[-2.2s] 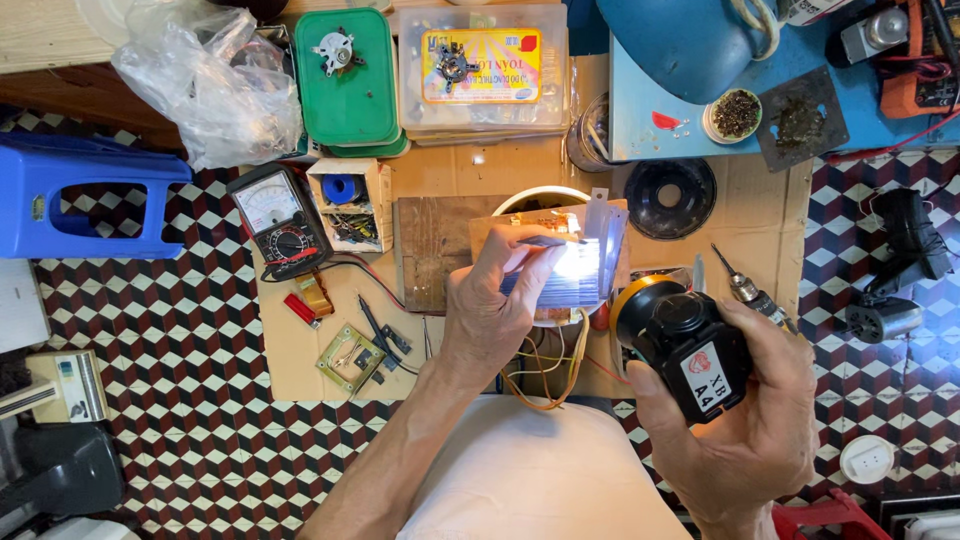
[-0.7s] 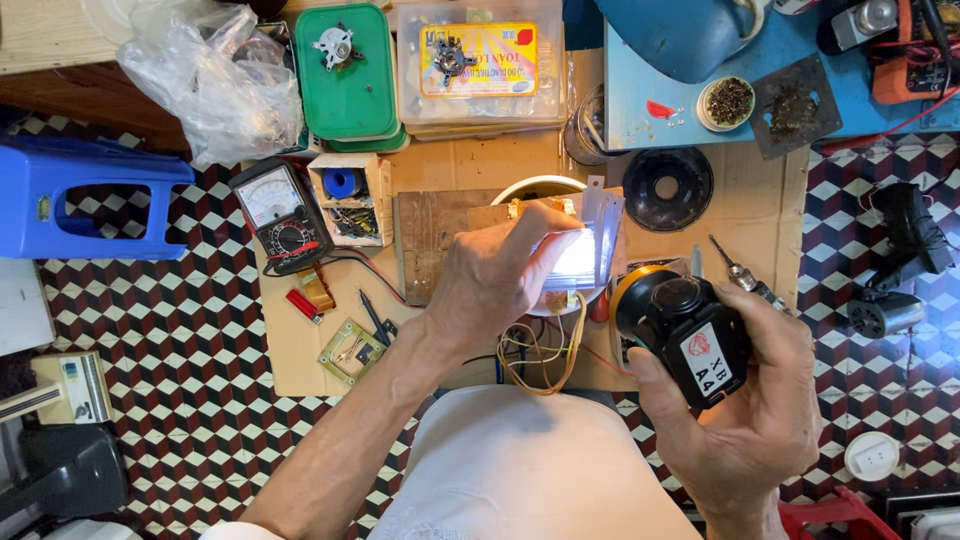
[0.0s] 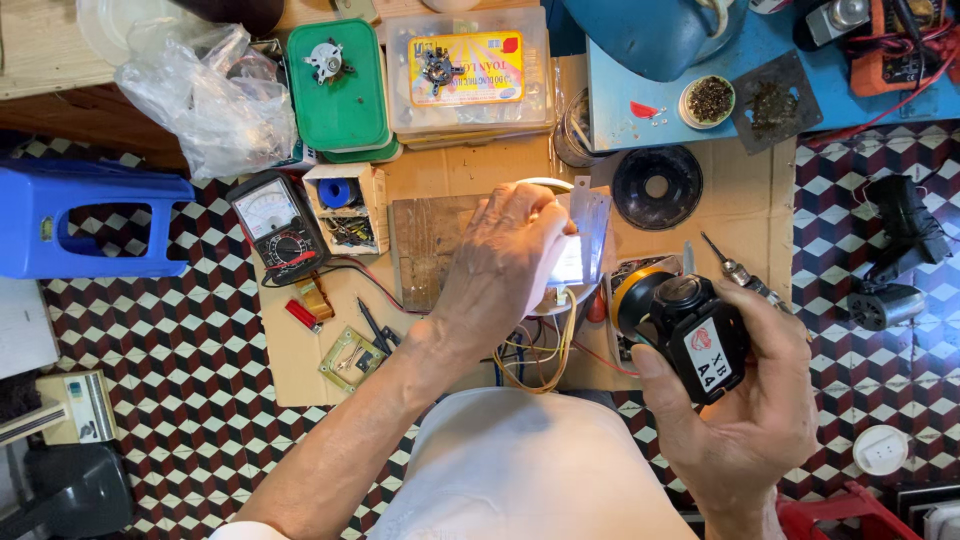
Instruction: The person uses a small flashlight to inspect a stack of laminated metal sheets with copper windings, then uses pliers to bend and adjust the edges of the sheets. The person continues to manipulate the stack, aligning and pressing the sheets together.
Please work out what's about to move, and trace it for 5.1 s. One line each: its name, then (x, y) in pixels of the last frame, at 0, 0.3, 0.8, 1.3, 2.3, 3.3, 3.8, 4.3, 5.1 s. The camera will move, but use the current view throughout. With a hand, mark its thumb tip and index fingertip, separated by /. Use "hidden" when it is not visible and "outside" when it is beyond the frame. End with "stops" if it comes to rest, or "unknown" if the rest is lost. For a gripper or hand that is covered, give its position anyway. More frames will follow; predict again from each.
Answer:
black headlamp flashlight: (684, 328) (684, 326) (688, 321) (682, 312) (709, 238) (617, 78) (628, 87) stops
laminated transformer with copper windings: (562, 255) (553, 253) (555, 246) (554, 250) (537, 250) (526, 248) (539, 245) (530, 241) (523, 239)
small wooden board: (471, 238) (471, 238) (471, 238) (471, 238) (471, 238) (471, 238) (471, 238) (477, 245) (465, 259)
left hand: (560, 249)/(567, 224) (580, 231)/(578, 200) (581, 230)/(561, 177) (579, 224)/(565, 191) (556, 235)/(546, 195) (534, 261)/(490, 163) (440, 229)/(453, 204) (454, 217)/(466, 206) (457, 267)/(470, 252)
right hand: (643, 347)/(734, 287) (654, 348)/(735, 289) (659, 346)/(739, 290) (651, 338)/(730, 287) (690, 263)/(729, 227) (608, 110)/(657, 49) (609, 273)/(616, 254) (592, 262)/(578, 253) (563, 212)/(586, 187)

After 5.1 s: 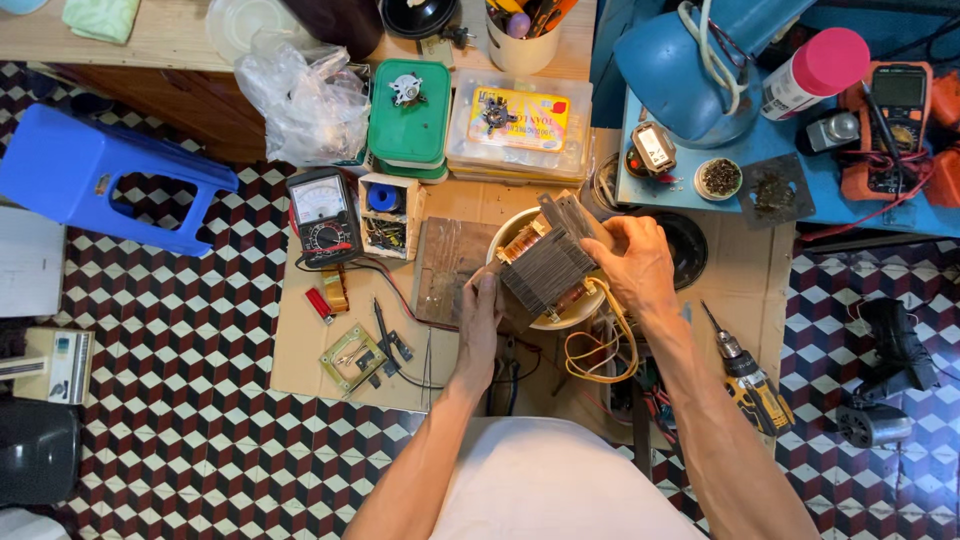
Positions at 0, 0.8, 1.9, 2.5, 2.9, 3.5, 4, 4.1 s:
laminated transformer with copper windings: (546, 266) (558, 289) (556, 275) (561, 278) (567, 277) (560, 272) (556, 266) (557, 263)
hammer with dark handle: (681, 406) (681, 406) (681, 406) (681, 406) (681, 406) (693, 282) (614, 236) (616, 230)
small wooden board: (492, 274) (585, 230) stops
left hand: (485, 279)/(495, 274) (574, 231)/(585, 241) (572, 232)/(572, 236) (577, 237)/(574, 243) (585, 236)/(587, 240) (564, 270)/(523, 238) (562, 265)/(508, 241) (562, 264)/(507, 241)
right hand: (586, 246)/(607, 232) (683, 405)/(698, 399) (646, 406)/(672, 390) (702, 363)/(724, 367) (640, 402)/(663, 393) (688, 309)/(698, 289) (616, 248)/(615, 221) (617, 247)/(617, 220)

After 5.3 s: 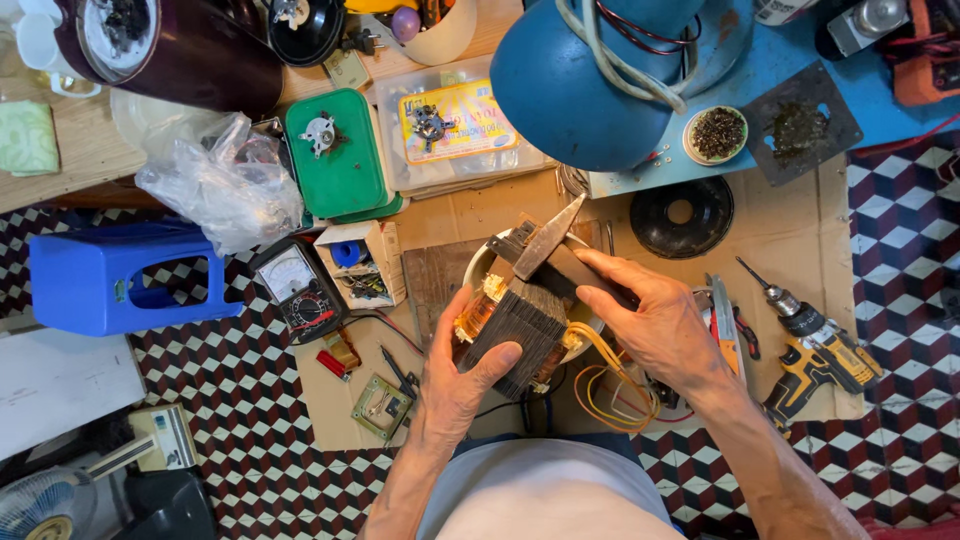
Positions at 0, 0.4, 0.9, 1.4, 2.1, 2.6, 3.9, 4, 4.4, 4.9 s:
hammer with dark handle: (579, 270) (606, 322) (546, 355) (607, 433) (716, 402) (710, 379) hidden hidden hidden (763, 413)
thin dark metal lamination strip: (632, 304) (632, 304) (632, 304) (632, 304) (632, 304) (632, 304) (645, 257) (636, 254) (639, 244) (742, 318)
small wooden board: (562, 229) (562, 229) (562, 229) (478, 309) (465, 325) (463, 339) (447, 355) stops
left hand: (512, 354)/(473, 290) (517, 353)/(466, 289) (509, 358)/(462, 288) (468, 374)/(444, 299) (461, 369)/(442, 341) (478, 375)/(462, 343) (434, 407)/(445, 401) (440, 406)/(451, 404) (477, 385)/(482, 380) (435, 382)/(446, 357)
right hand: (584, 296)/(582, 251) (612, 358)/(621, 308) (565, 370)/(556, 329) (600, 444)/(620, 423) (720, 433)/(741, 419) (696, 383)/(720, 359) (635, 268)/(655, 257) (634, 268)/(650, 256) (637, 256)/(643, 250) (763, 315)/(764, 274)

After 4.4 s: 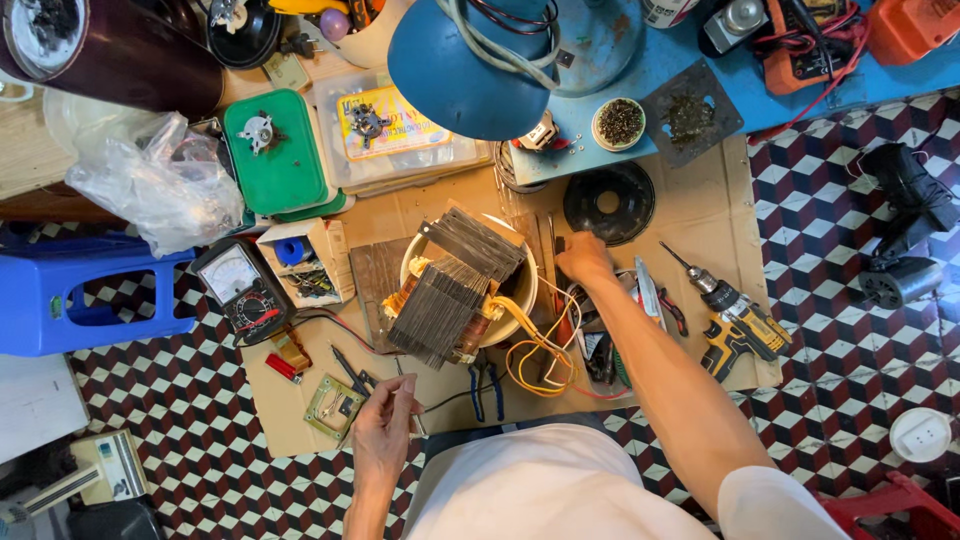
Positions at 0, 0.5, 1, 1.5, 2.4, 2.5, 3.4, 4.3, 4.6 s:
laminated transformer with copper windings: (438, 310) (438, 310) (438, 310) (437, 315) (446, 300) (448, 301) (453, 296) (456, 287) (455, 287)
thin dark metal lamination strip: (561, 247) (613, 285) (505, 376) (499, 356) (416, 337) (418, 334) (421, 324) (413, 345) hidden
left hand: (408, 386)/(415, 383) (348, 372)/(360, 349) (425, 407)/(448, 389) (431, 349)/(400, 326) (464, 355)/(402, 302) (465, 354)/(403, 302) (465, 356)/(409, 298) (472, 347)/(410, 294) (473, 346)/(408, 294)
right hand: (560, 258)/(566, 253) (629, 285)/(629, 250) (540, 349)/(541, 343) (527, 341)/(547, 305) (441, 320)/(457, 288) (442, 318)/(460, 283) (436, 312)/(449, 273) (411, 325)/(403, 281) (411, 316)/(399, 272)

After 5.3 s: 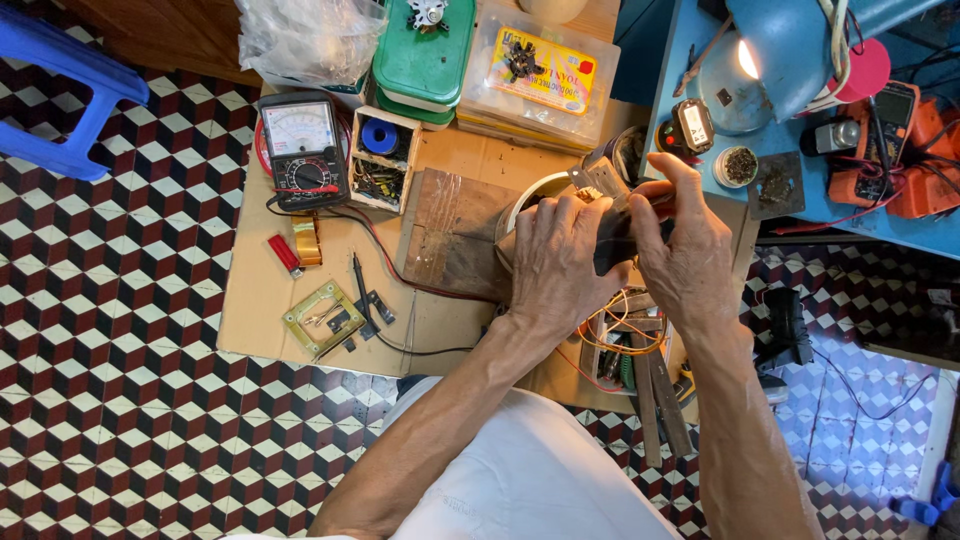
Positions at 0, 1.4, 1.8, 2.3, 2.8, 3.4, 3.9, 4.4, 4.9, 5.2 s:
thin dark metal lamination strip: hidden (638, 248) (638, 242) (683, 217) (671, 206) (659, 209) (651, 208) (639, 210) (643, 202) hidden
right hand: (637, 199)/(655, 157) (669, 226)/(666, 234) (678, 231)/(684, 233) (722, 198)/(743, 206) (703, 192)/(731, 195) (685, 201)/(711, 208) (677, 204)/(704, 206) (640, 220)/(671, 213) (668, 176)/(694, 179) (647, 200)/(671, 195)

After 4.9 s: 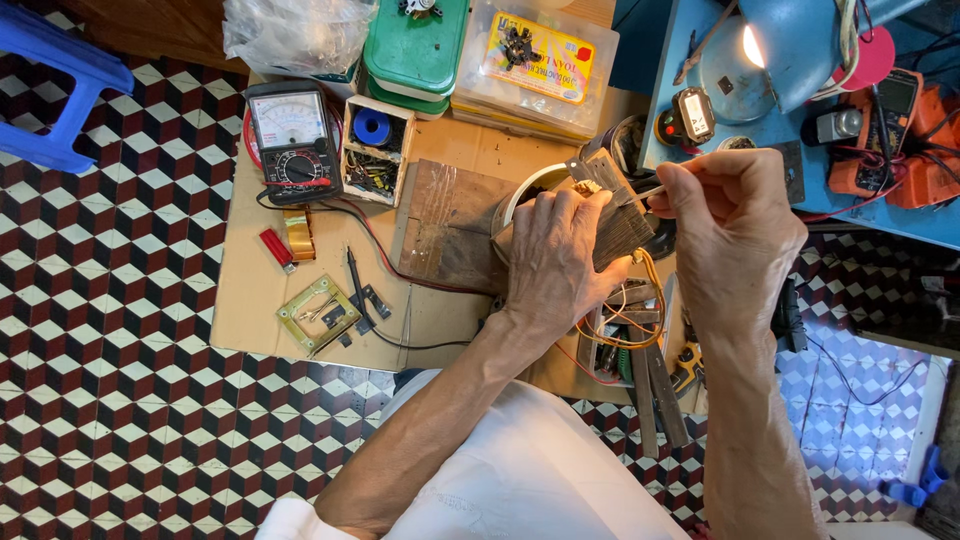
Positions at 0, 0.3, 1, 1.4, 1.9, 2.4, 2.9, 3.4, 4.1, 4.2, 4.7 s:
thin dark metal lamination strip: hidden hidden hidden hidden hidden hidden hidden hidden (669, 182) (685, 188) (617, 258)
left hand: (628, 268)/(602, 192) (628, 264)/(604, 191) (625, 257)/(600, 190) (624, 262)/(602, 190) (627, 262)/(614, 188) (628, 260)/(610, 191) (626, 260)/(611, 192) (623, 262)/(608, 193) (631, 262)/(606, 191) (641, 265)/(605, 188) (625, 248)/(616, 257)
right hand: (668, 170)/(695, 173) (646, 195)/(671, 190) (617, 196)/(645, 184) (640, 187)/(638, 165) (625, 190)/(629, 168) (624, 208)/(635, 200) (621, 225)/(624, 215) (622, 224)/(625, 223) (692, 211)/(692, 204) (709, 227)/(711, 215) (643, 290)/(631, 275)

